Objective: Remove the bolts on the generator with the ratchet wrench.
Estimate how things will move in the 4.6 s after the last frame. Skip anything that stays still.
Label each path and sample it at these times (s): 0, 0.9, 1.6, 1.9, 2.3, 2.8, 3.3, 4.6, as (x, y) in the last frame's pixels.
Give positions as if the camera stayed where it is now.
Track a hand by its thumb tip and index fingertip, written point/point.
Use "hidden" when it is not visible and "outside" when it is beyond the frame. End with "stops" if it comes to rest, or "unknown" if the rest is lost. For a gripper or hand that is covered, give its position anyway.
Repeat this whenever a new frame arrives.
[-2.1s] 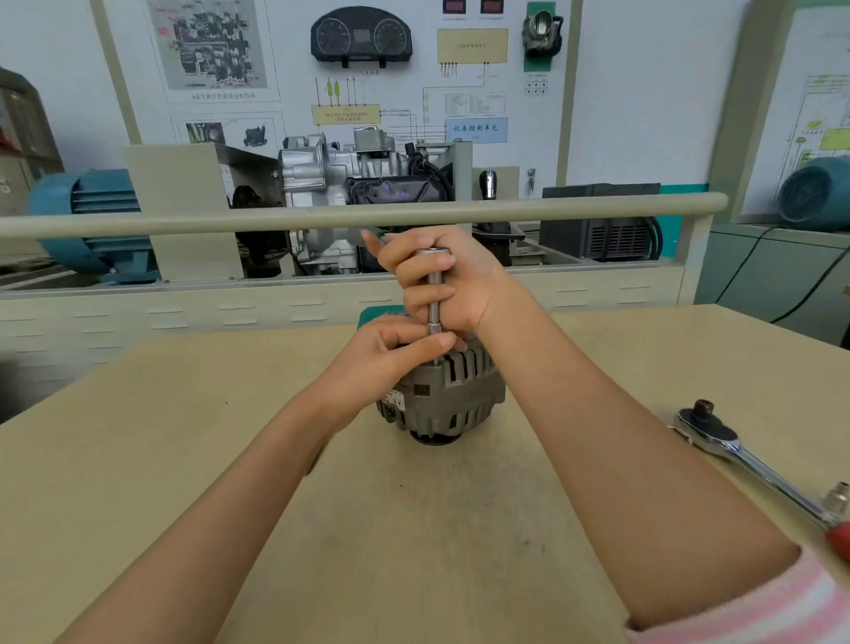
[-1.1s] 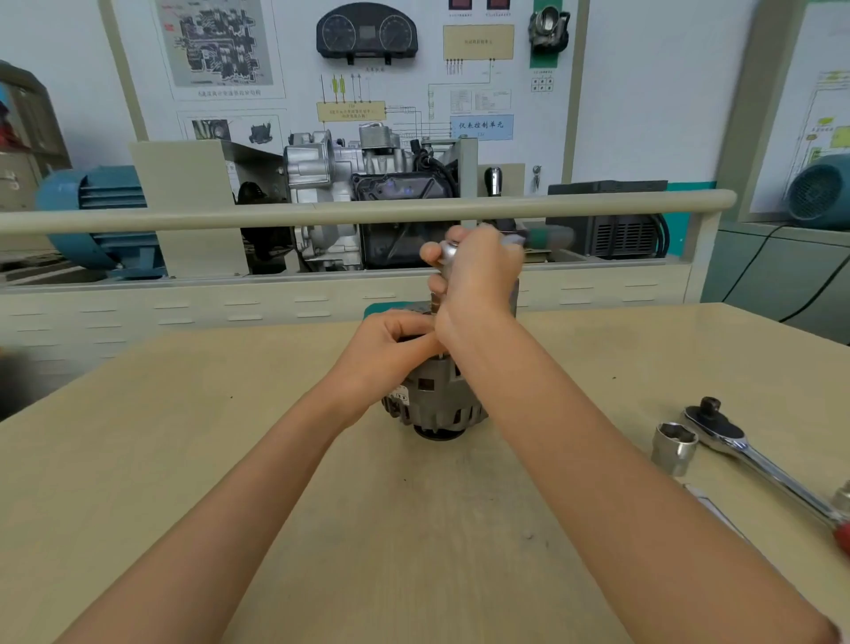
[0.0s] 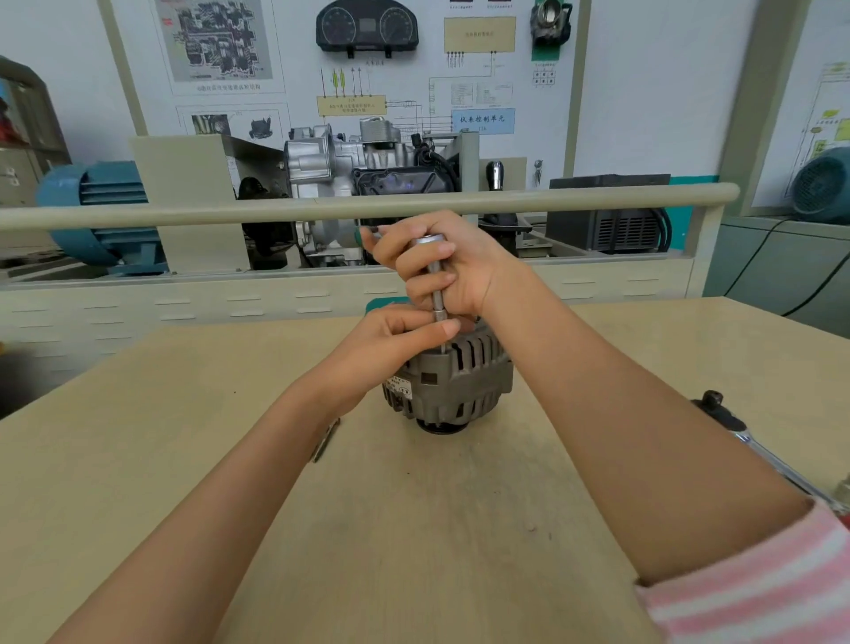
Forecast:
green-handled ratchet wrench with extension socket: (430, 250) (394, 261) (432, 245) (429, 247) (475, 256) (434, 248) (433, 245) (448, 242)
left hand: (454, 324)/(475, 330) (456, 323)/(473, 338) (460, 313)/(478, 318) (459, 314)/(478, 320) (458, 316)/(478, 328) (451, 319)/(474, 327) (455, 321)/(475, 328) (448, 325)/(460, 344)
right hand: (377, 240)/(363, 237) (351, 258)/(345, 249) (397, 238)/(400, 220) (392, 236)/(391, 223) (452, 248)/(476, 234) (398, 238)/(402, 222) (412, 249)/(412, 228) (464, 239)/(458, 215)

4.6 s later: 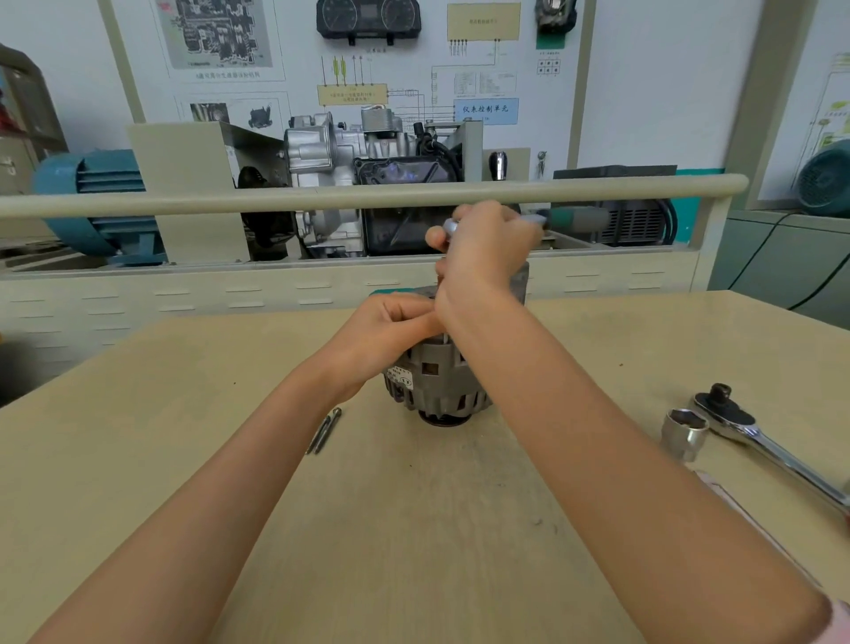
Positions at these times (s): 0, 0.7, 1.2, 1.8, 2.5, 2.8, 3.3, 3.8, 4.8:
green-handled ratchet wrench with extension socket: (453, 230) (436, 235) (434, 234) (475, 234) (442, 231) (434, 233) (438, 232) (434, 233) (446, 232)
left hand: (452, 316)/(465, 334) (455, 314)/(476, 327) (463, 311)/(480, 328) (463, 307)/(476, 319) (450, 314)/(472, 321) (456, 308)/(478, 319) (452, 312)/(466, 329) (450, 312)/(473, 320) (467, 312)/(483, 325)
right hand: (470, 227)/(463, 202) (409, 226)/(402, 215) (413, 225)/(407, 216) (483, 231)/(476, 222) (457, 224)/(451, 199) (417, 225)/(409, 215) (461, 221)/(441, 208) (406, 221)/(397, 214) (419, 224)/(414, 214)

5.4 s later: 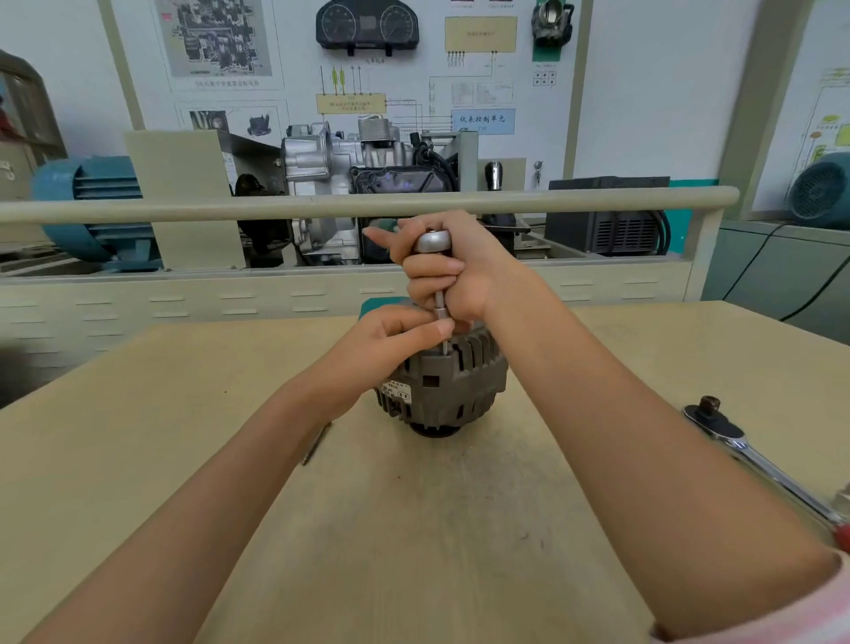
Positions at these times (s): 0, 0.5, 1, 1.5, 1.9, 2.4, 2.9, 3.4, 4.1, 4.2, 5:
green-handled ratchet wrench with extension socket: (433, 244) (426, 243) (464, 240) (444, 245) (435, 246) (440, 246) (443, 251) (437, 245) (434, 243) (443, 249) (425, 244)
left hand: (455, 323)/(477, 338) (458, 321)/(481, 335) (460, 318)/(474, 335) (452, 322)/(473, 328) (462, 322)/(477, 333) (452, 325)/(469, 330) (451, 321)/(475, 317) (453, 321)/(476, 323) (450, 321)/(472, 323) (451, 318)/(474, 316) (451, 321)/(474, 323)
right hand: (398, 235)/(373, 232) (425, 235)/(401, 222) (478, 239)/(478, 223) (407, 233)/(383, 228) (443, 226)/(429, 216) (417, 231)/(401, 214) (395, 228)/(376, 220) (427, 238)/(422, 219) (431, 238)/(418, 218) (411, 238)/(409, 215) (391, 241)/(375, 223)

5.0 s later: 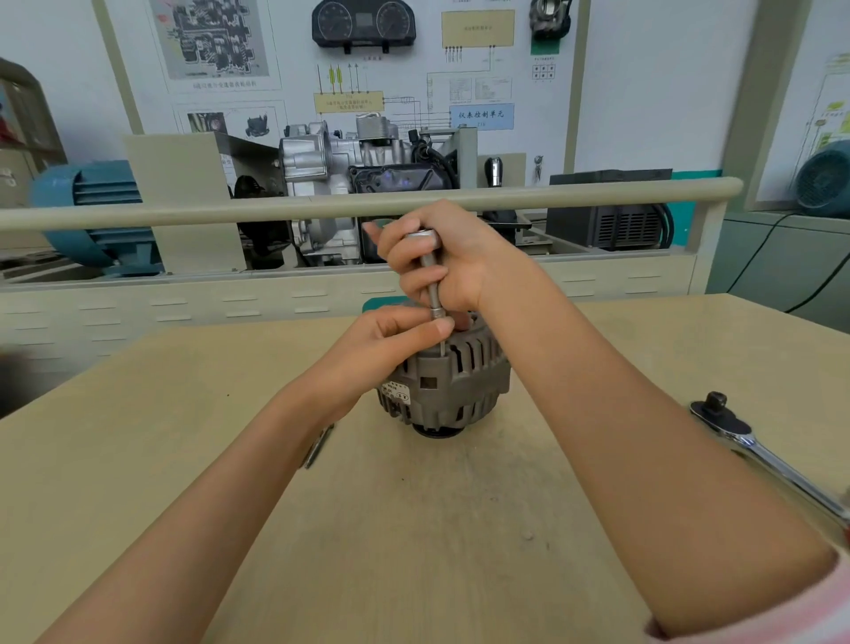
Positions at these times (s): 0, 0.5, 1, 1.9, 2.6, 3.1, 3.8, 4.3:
green-handled ratchet wrench with extension socket: (424, 244) (429, 242) (439, 245) (431, 237) (415, 241) (452, 238) (440, 241) (430, 238)
left hand: (451, 322)/(475, 324) (448, 326)/(463, 347) (456, 325)/(472, 332) (447, 323)/(467, 343) (450, 323)/(471, 334) (449, 317)/(474, 323) (444, 312)/(474, 317) (445, 324)/(470, 330)
right hand: (390, 241)/(372, 224) (446, 236)/(440, 215) (399, 233)/(384, 214) (453, 225)/(443, 208) (387, 233)/(386, 215) (410, 217)/(413, 207) (406, 233)/(394, 214) (448, 233)/(430, 217)

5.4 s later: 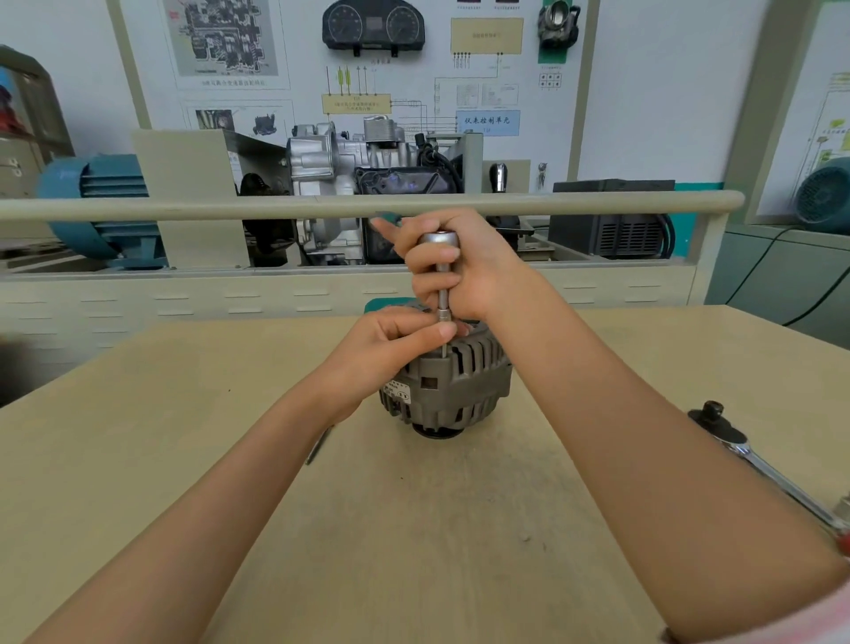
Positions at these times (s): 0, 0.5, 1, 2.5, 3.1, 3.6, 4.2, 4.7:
right hand: (402, 234)/(378, 224) (396, 235)/(365, 231) (446, 245)/(437, 223) (449, 235)/(440, 221) (404, 226)/(392, 224) (393, 231)/(379, 228) (437, 232)/(436, 222) (413, 226)/(404, 221)

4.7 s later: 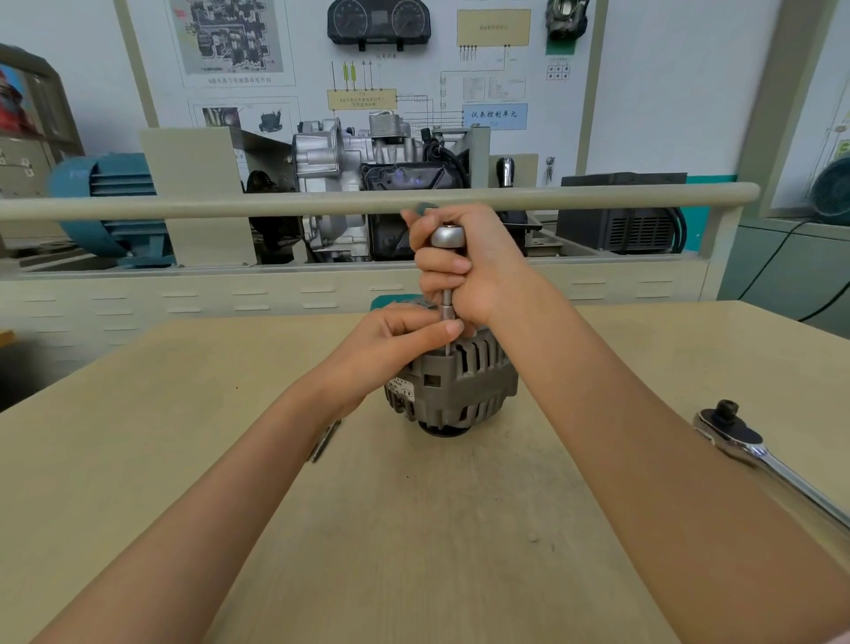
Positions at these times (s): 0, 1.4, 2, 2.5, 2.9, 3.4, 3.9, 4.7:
right hand: (418, 222)/(410, 216) (400, 220)/(393, 218) (399, 225)/(392, 223) (447, 232)/(435, 219) (401, 228)/(413, 226) (458, 229)/(451, 220) (419, 225)/(419, 223) (463, 230)/(459, 215)

